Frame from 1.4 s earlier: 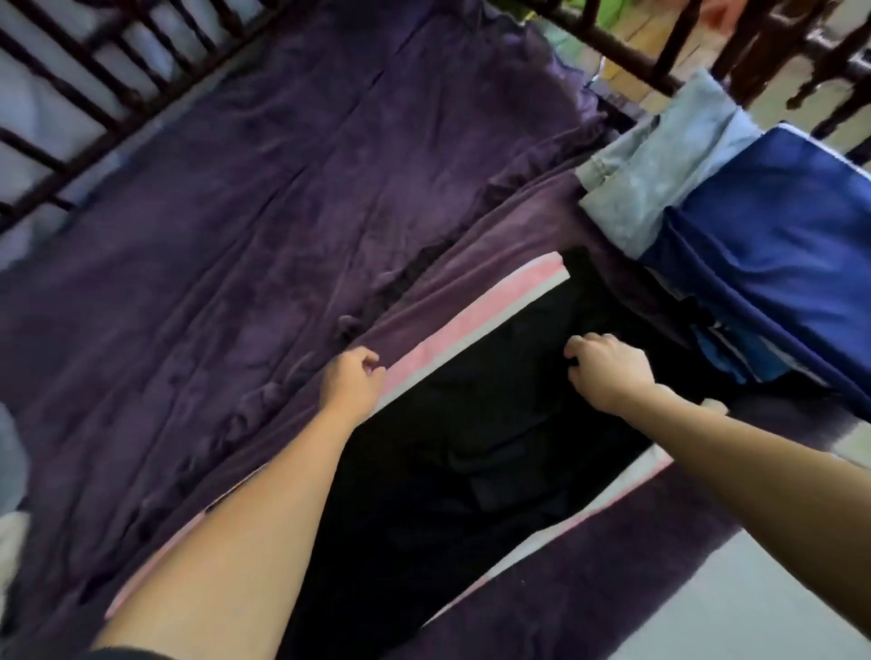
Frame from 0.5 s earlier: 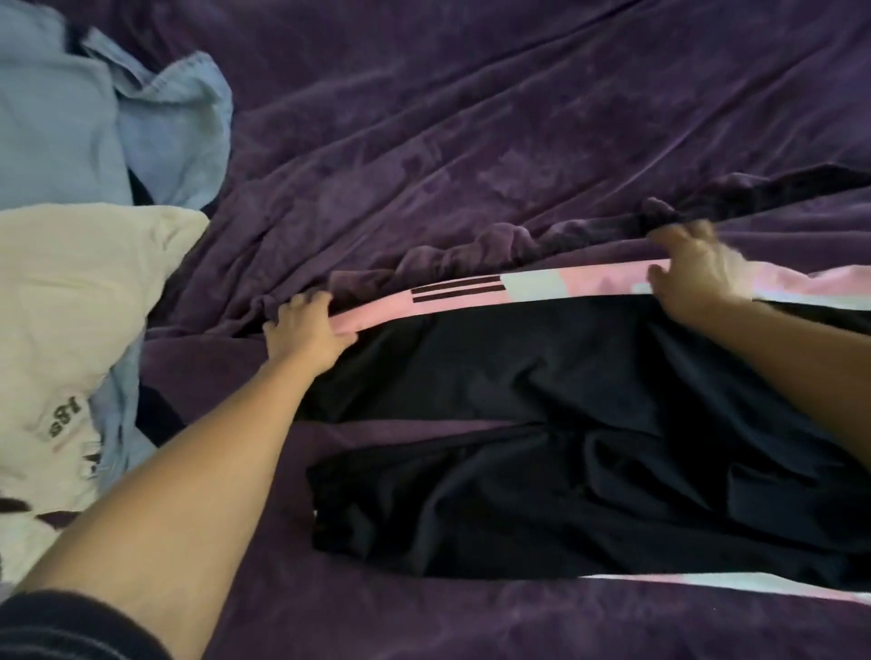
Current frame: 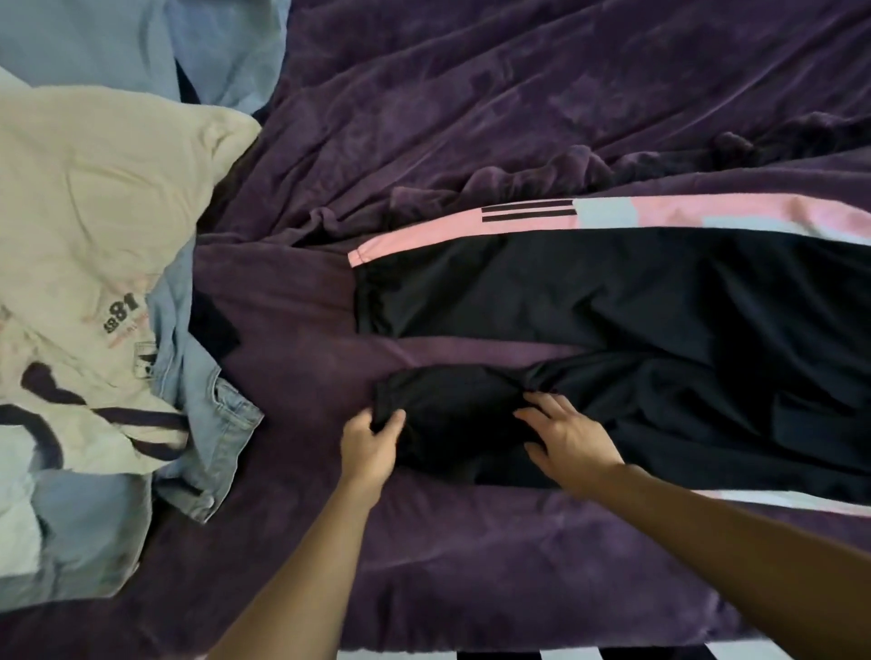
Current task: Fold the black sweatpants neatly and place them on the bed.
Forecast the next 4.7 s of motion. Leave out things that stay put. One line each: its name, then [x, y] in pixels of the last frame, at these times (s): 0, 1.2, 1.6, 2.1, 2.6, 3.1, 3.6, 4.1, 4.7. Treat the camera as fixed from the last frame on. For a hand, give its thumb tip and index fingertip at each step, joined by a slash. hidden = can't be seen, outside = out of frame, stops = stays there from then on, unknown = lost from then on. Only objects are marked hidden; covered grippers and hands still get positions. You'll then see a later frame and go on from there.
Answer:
black sweatpants with pink side stripes: [680, 347] [702, 362] [778, 384] [787, 325] [761, 306] [720, 300] [622, 286] [645, 290] [864, 299]
left hand: [400, 411]/[395, 416] [706, 481]/[704, 453] [730, 545]/[738, 532] [727, 243]/[722, 239] [649, 366]/[633, 343] [447, 449]/[421, 399] [357, 285]/[343, 277] [388, 263]/[371, 259] [752, 227]/[738, 220]
right hand: [526, 441]/[514, 404] outside outside outside outside [635, 352]/[629, 351] [567, 217]/[561, 225] [543, 291]/[563, 249] [818, 308]/[815, 285]

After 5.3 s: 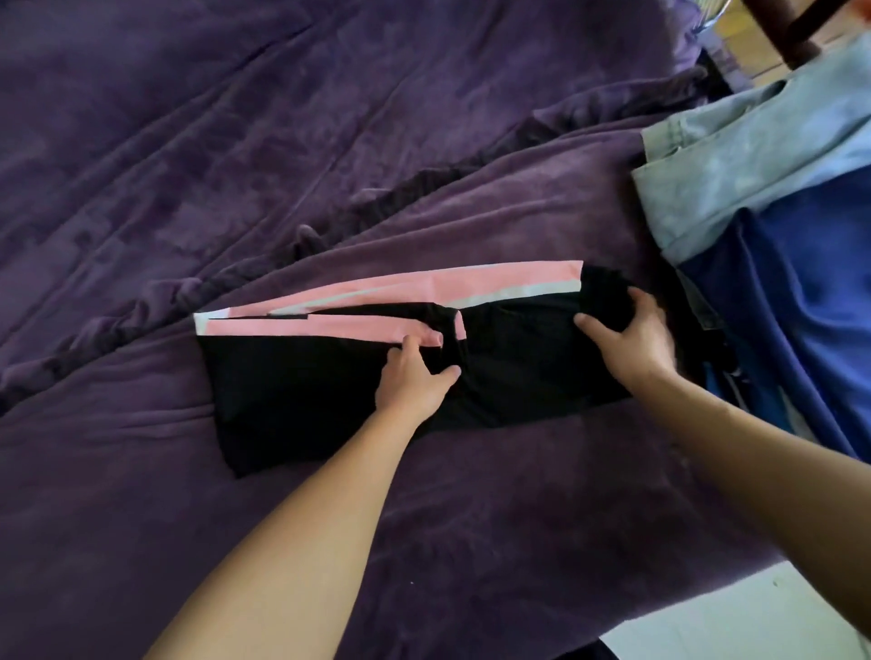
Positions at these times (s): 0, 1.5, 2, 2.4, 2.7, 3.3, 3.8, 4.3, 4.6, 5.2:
black sweatpants with pink side stripes: [435, 361] [242, 418] [261, 397] [307, 387] [293, 420] [684, 471] outside outside [834, 108] [793, 115]
left hand: [457, 367]/[431, 345] [148, 430]/[139, 407] [159, 389]/[141, 367] [259, 372]/[239, 324] [238, 391]/[222, 362] [469, 337]/[499, 301] outside outside [794, 8]/outside [741, 158]/[706, 114]
right hand: [577, 317]/[624, 292] [246, 339]/[295, 294] [295, 337]/[297, 316] [352, 351]/[365, 295] [359, 381]/[377, 354] [847, 453]/outside outside outside outside [818, 178]/[820, 133]

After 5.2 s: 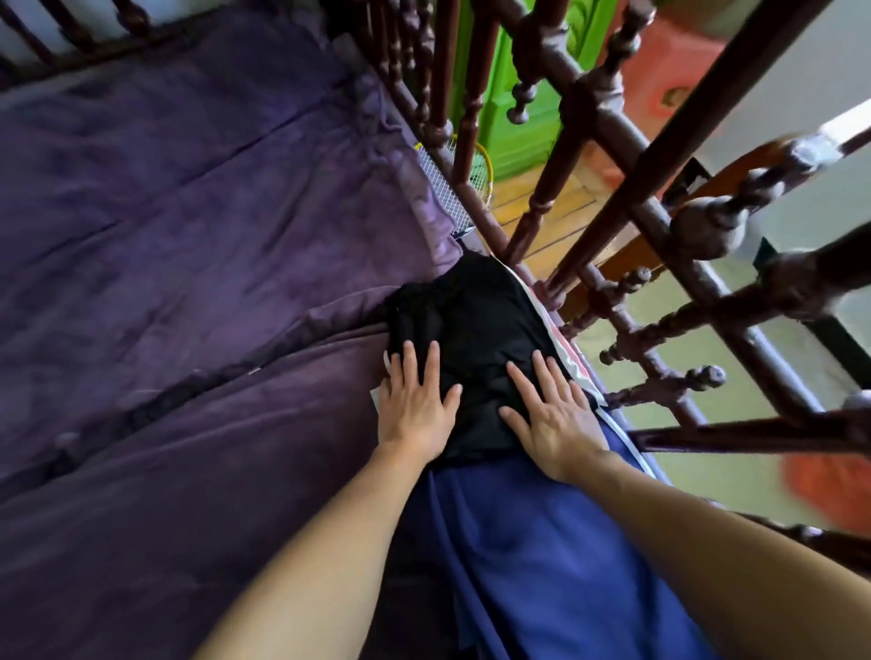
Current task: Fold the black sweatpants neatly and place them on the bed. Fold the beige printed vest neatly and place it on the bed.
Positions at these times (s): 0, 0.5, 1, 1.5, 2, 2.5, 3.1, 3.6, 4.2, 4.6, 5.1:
left hand: [454, 382]/[428, 341] outside/[346, 637] unknown
right hand: [504, 407]/[514, 360] [540, 581]/[543, 539] unknown

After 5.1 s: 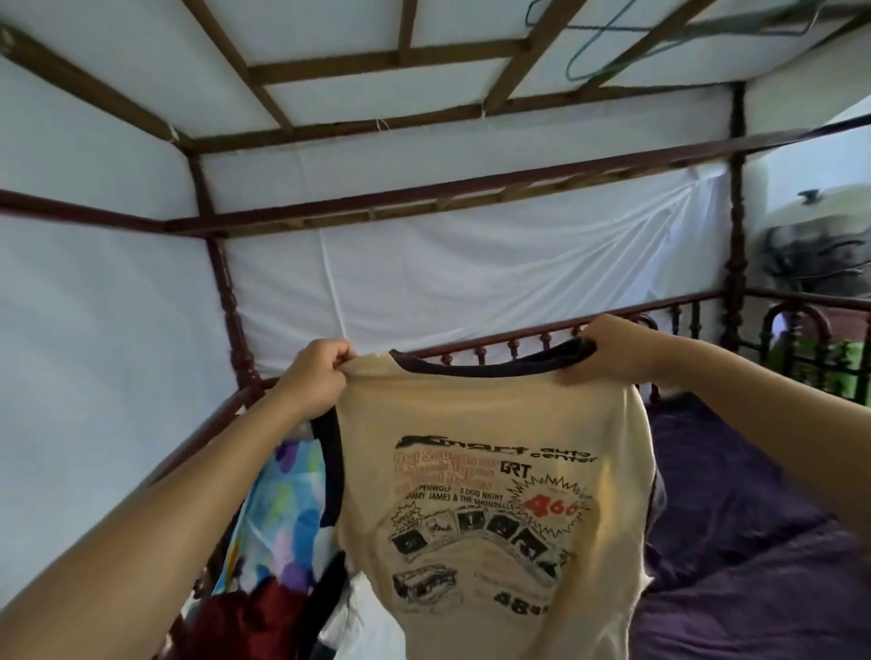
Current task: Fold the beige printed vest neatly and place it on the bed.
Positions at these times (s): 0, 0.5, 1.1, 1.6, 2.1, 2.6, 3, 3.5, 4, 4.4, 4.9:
beige printed vest with dark trim: [490, 517] [499, 505] [509, 579] [689, 655] outside outside outside outside outside outside [863, 649]
left hand: [326, 378]/[354, 376] [360, 363]/[387, 349] [439, 390]/[447, 394] [630, 442]/[636, 450] [852, 486]/[848, 489] outside outside outside outside [748, 631]/[747, 629] [791, 654]/[792, 657]
right hand: [553, 381]/[574, 383] [553, 366]/[553, 359] [608, 439]/[631, 468] [842, 574]/outside outside outside outside outside outside outside outside

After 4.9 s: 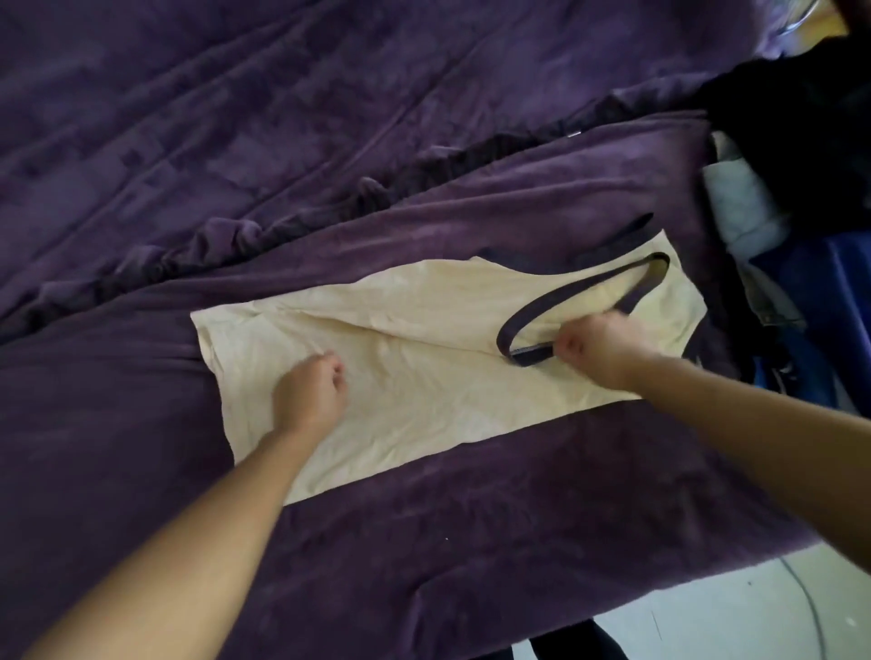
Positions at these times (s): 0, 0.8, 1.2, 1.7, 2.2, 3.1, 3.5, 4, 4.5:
beige printed vest with dark trim: [442, 361] [497, 347] [493, 336] [420, 370] [398, 370] [247, 410] [268, 403] [297, 430] outside
left hand: [333, 374]/[338, 372] [488, 296]/[497, 259] [487, 350]/[483, 320] [345, 470]/[328, 446] [415, 419]/[417, 375] [112, 524]/[129, 498] [231, 333]/[217, 309] [252, 370]/[238, 367] [429, 472]/[416, 450]
right hand: [560, 349]/[565, 357] [681, 314]/[696, 280] [671, 297]/[683, 295] [428, 373]/[435, 332] [516, 340]/[531, 319] [222, 442]/[233, 402] [375, 391]/[407, 375] [358, 400]/[386, 390] [618, 511]/[648, 451]

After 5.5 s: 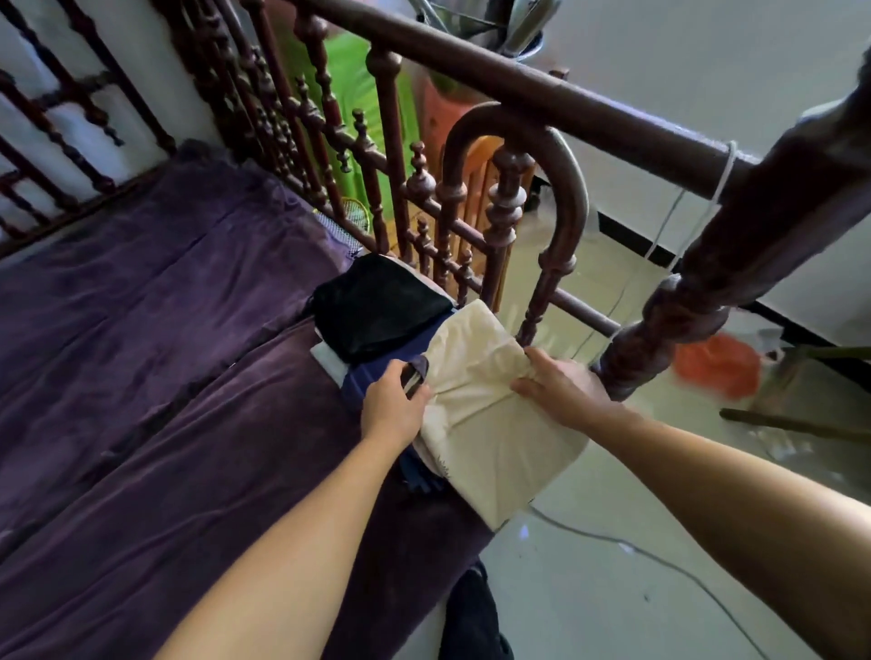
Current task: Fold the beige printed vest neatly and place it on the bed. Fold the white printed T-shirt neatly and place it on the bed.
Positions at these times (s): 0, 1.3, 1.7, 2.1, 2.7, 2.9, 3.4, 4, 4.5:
beige printed vest with dark trim: [493, 412] [480, 452] [480, 452] hidden hidden hidden hidden hidden hidden
left hand: [430, 384]/[415, 373] outside outside unknown
right hand: [511, 378]/[522, 357] [355, 611]/[353, 591] outside unknown

